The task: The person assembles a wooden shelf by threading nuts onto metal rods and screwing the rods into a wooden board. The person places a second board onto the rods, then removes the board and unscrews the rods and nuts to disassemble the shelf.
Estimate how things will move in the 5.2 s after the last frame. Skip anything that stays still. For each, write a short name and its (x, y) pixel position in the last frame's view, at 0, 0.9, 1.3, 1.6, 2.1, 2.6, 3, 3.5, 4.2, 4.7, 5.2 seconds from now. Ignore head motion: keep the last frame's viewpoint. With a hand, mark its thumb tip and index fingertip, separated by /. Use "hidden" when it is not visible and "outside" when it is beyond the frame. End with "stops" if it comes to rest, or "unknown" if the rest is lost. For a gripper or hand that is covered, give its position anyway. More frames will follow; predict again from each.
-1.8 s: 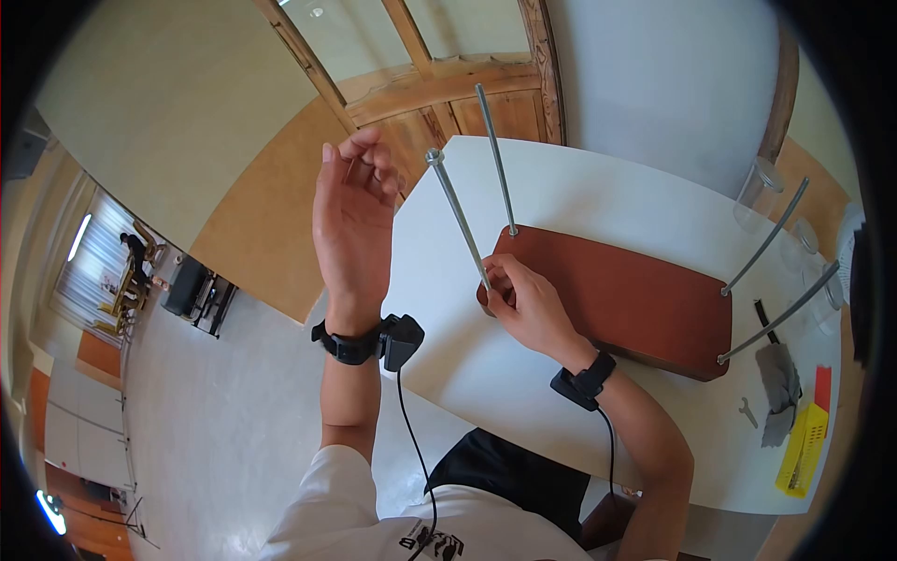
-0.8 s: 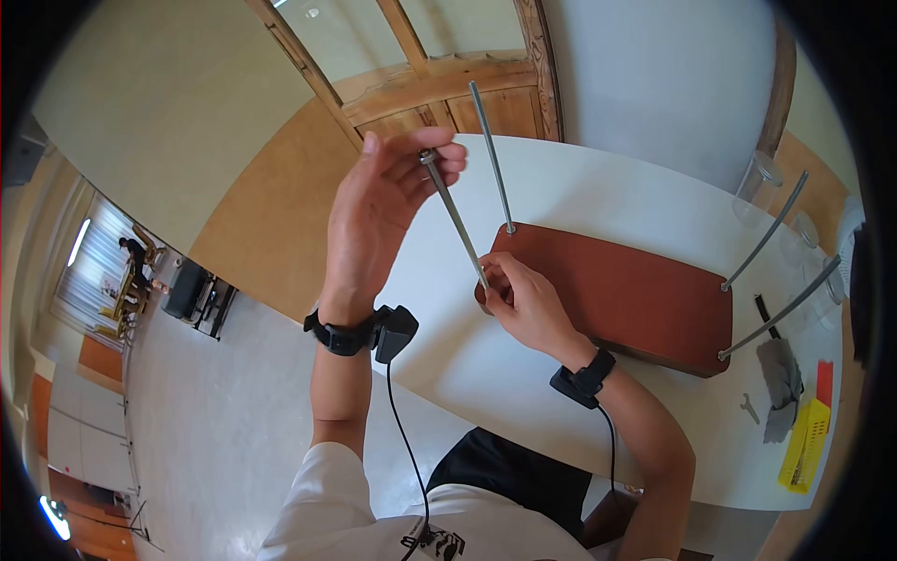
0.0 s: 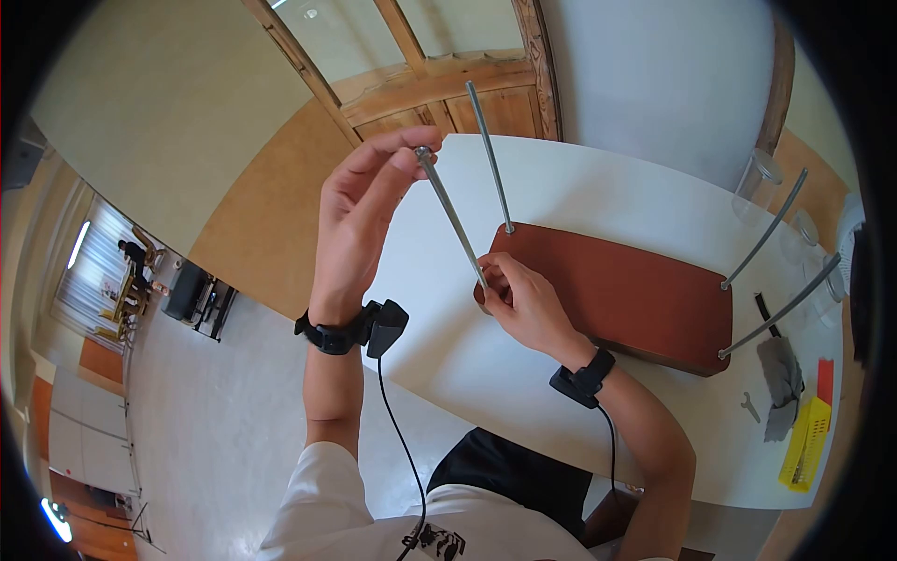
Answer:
small silver nut: (422, 153) (424, 150) (476, 167) hidden hidden hidden hidden hidden hidden hidden hidden
left hand: (400, 154)/(429, 136) (442, 146)/(424, 150) (411, 146)/(445, 142) (432, 154)/(447, 145) (442, 151)/(416, 151) (458, 131)/(409, 151) (435, 162)/(441, 155) (422, 131)/(403, 136) (443, 287)/(442, 286) (455, 274)/(456, 273) (448, 272)/(453, 268)

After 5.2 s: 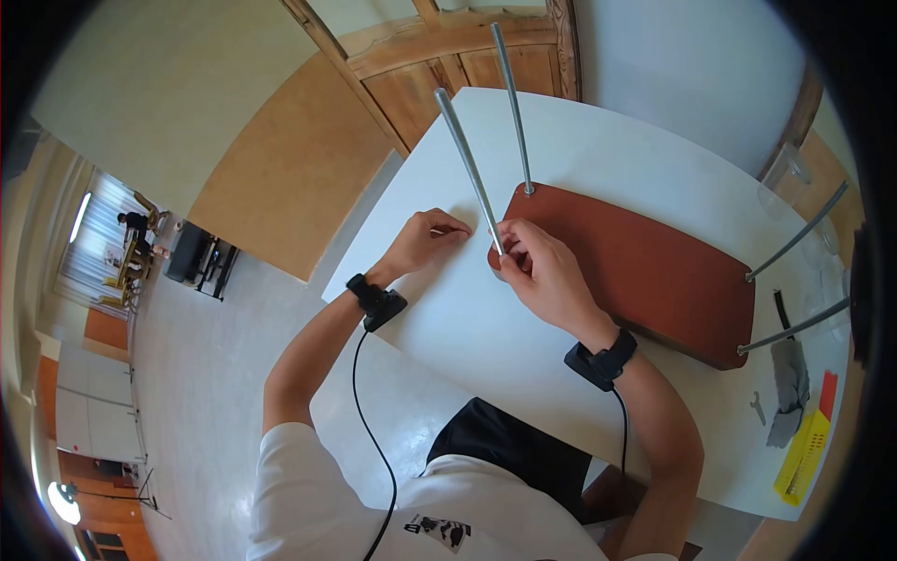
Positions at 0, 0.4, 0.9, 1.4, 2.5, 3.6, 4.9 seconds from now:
left hand: (461, 233)/(466, 228) (480, 163)/(500, 167) (509, 169)/(523, 169) (532, 189)/(526, 179) (468, 143)/(515, 165) (465, 140)/(511, 153) (480, 146)/(517, 161)

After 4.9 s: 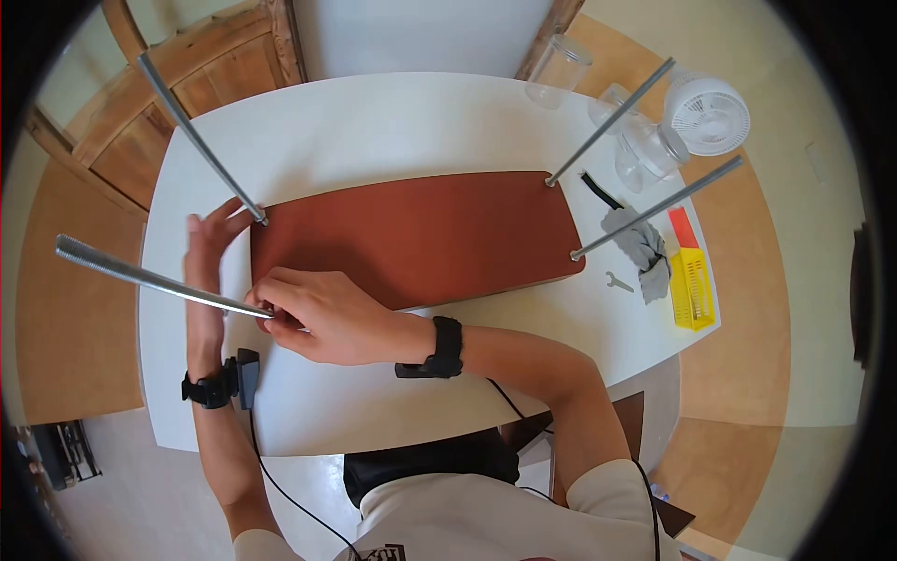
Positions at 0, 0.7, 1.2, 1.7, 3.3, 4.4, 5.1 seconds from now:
small silver nut: (262, 217) (250, 224) (244, 225) (246, 223) hidden (240, 218) (239, 216)
left hand: (189, 218)/(240, 201) (174, 220)/(224, 187) (191, 224)/(246, 193) (168, 221)/(231, 209) (174, 227)/(237, 199) (159, 222)/(218, 200) (175, 217)/(224, 197)

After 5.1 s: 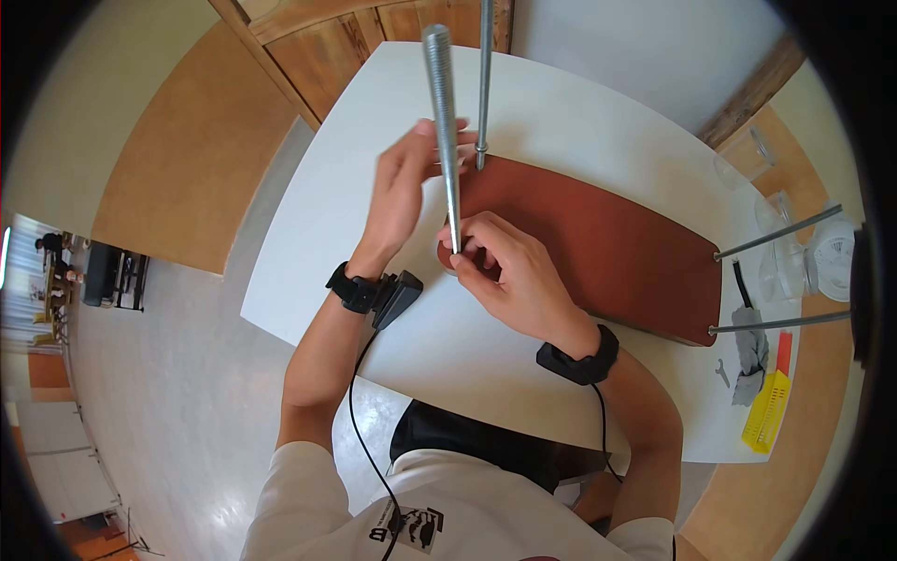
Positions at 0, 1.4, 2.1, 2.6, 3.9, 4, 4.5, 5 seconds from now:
left hand: (422, 114)/(463, 123) (416, 75)/(487, 84) (383, 96)/(439, 92) (413, 101)/(468, 96) (410, 106)/(454, 95) (392, 105)/(436, 97) (393, 97)/(454, 107) (411, 102)/(472, 109)
right hand: (460, 260)/(450, 238) (467, 269)/(469, 257) (463, 265)/(462, 249) (474, 480)/(446, 486) (543, 546)/outside (526, 468)/(537, 482) (458, 274)/(495, 274) (458, 274)/(496, 276)

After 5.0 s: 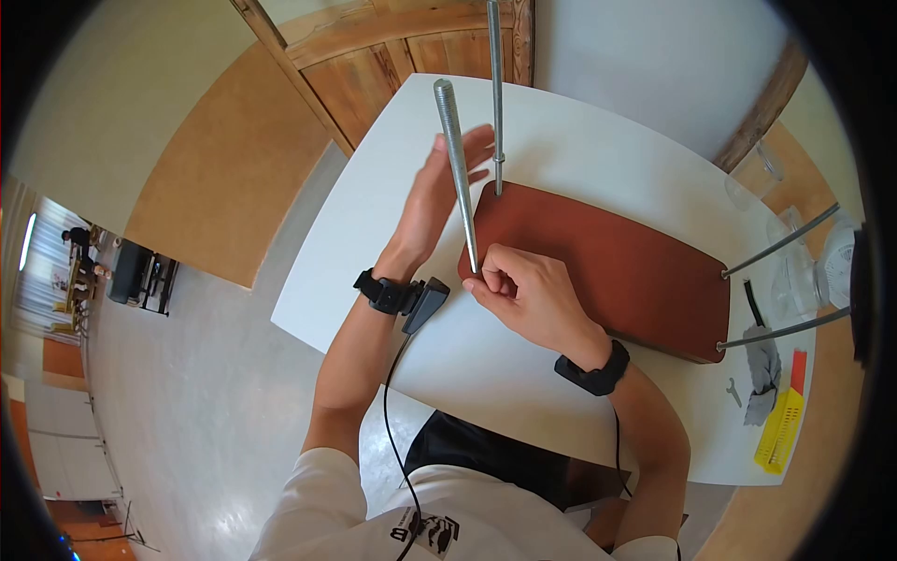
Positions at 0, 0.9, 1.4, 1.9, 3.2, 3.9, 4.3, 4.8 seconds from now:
small silver nut: (499, 158) (499, 155) (498, 153) (498, 151) (516, 148) hidden hidden hidden
left hand: (434, 129)/(488, 138) (427, 132)/(485, 128) (438, 136)/(501, 136) (436, 136)/(501, 134) (422, 73)/(488, 93) (400, 83)/(431, 98) (447, 110)/(460, 120) (478, 126)/(486, 131)
right hand: (473, 282)/(508, 285) (478, 282)/(508, 287) (476, 280)/(506, 285) (476, 280)/(505, 286) (498, 295)/(513, 296) (493, 292)/(496, 285) (482, 290)/(484, 280) (474, 289)/(475, 278)

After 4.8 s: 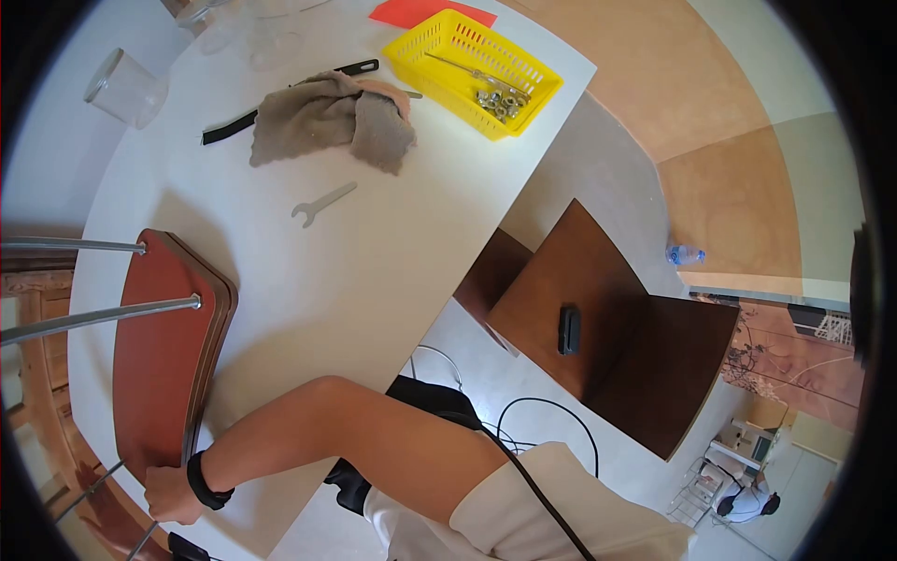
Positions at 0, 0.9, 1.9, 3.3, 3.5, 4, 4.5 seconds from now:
small silver nut: hidden hidden (85, 500) (84, 501) (83, 506) (89, 519) (91, 525)
left hand: (90, 475)/(92, 446) (84, 525)/(74, 474) unknown
right hand: (180, 511)/(175, 504) (173, 511)/(171, 508) (171, 518)/(169, 513) (172, 522)/(172, 518) (173, 522)/(170, 516) (174, 530)/(170, 527) (175, 529)/(169, 527)

